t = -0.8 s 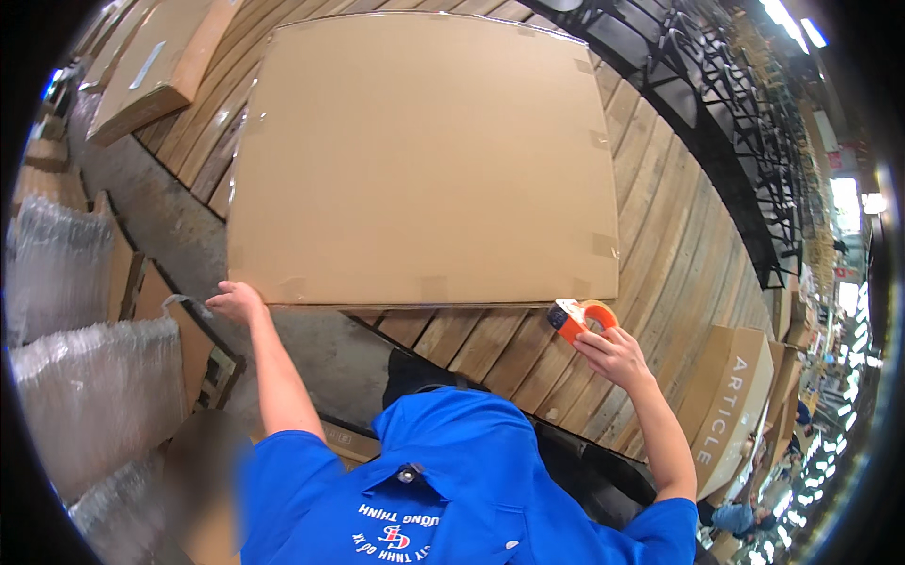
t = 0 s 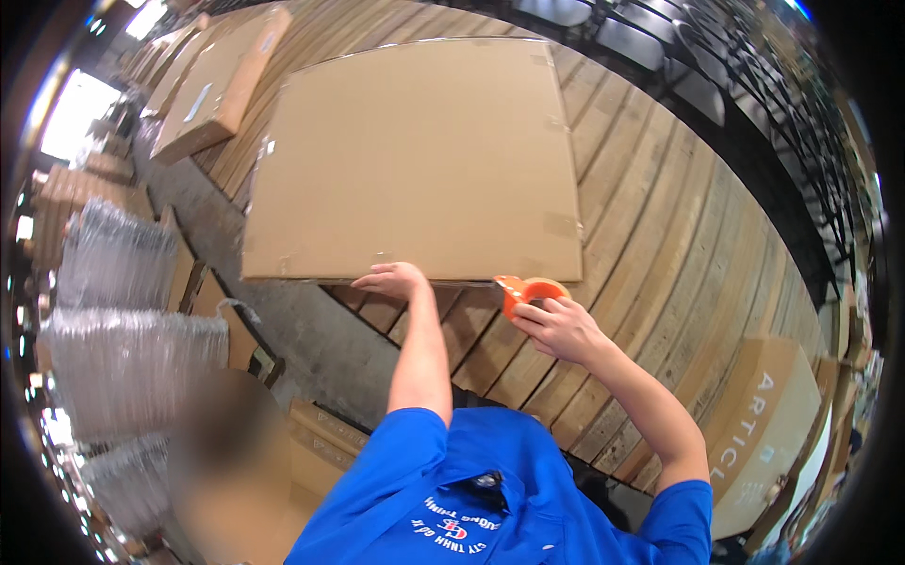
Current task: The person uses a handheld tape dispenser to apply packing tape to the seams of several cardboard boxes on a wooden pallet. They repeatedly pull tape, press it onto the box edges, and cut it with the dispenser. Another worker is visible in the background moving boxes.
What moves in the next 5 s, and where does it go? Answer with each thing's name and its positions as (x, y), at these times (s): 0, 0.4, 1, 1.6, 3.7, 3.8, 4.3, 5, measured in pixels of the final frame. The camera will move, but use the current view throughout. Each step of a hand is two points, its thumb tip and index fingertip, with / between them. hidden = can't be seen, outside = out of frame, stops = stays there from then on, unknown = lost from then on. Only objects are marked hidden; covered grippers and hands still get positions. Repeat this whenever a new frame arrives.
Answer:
large flat cardboard box: (417, 160) (430, 162) (423, 161) (400, 159) (409, 163) (409, 163) (409, 163) (397, 166)
orange tape dispenser: (532, 298) (634, 325) (631, 303) (571, 332) (566, 353) (565, 350) (556, 325) (533, 282)
left hand: (371, 267)/(352, 285) (371, 267)/(354, 283) (362, 266)/(344, 281) (314, 236)/(298, 246) (572, 289)/(582, 265) (533, 314)/(541, 290) (295, 356)/(281, 345) (286, 338)/(284, 336)
right hand: (535, 335)/(520, 320) (639, 364)/(626, 348) (632, 335)/(622, 315) (591, 364)/(573, 354) (586, 388)/(562, 378) (588, 389)/(563, 379) (587, 359)/(557, 355) (566, 309)/(531, 305)

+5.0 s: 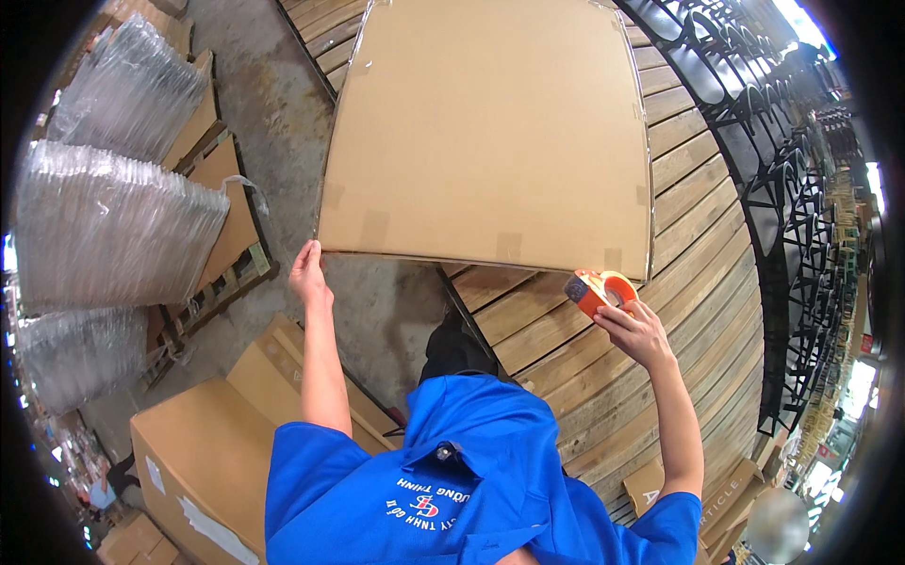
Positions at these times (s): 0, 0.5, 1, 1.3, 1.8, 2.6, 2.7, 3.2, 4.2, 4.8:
large flat cardboard box: (491, 120) (504, 118) (494, 128) (490, 126) (480, 124) (496, 108) (496, 108) (496, 108) (525, 107) (509, 100)
orange tape dispenser: (601, 294) (616, 292) (699, 319) (696, 301) (679, 298) (584, 431) (591, 433) (613, 397) (602, 405) (602, 405)
left hand: (316, 244)/(311, 240) (325, 221)/(298, 240) (316, 219)/(289, 237) (316, 219)/(289, 239) (311, 222)/(288, 249) (671, 313)/(673, 299) (670, 334)/(681, 322) (640, 273)/(645, 262) (396, 253)/(404, 213) (357, 260)/(371, 230)
right hand: (614, 326)/(596, 313) (614, 326)/(601, 311) (674, 357)/(674, 333) (680, 336)/(679, 313) (675, 319)/(673, 300) (601, 436)/(595, 426) (607, 438)/(603, 428) (625, 409)/(622, 397) (487, 432)/(488, 428) (483, 401)/(485, 398)

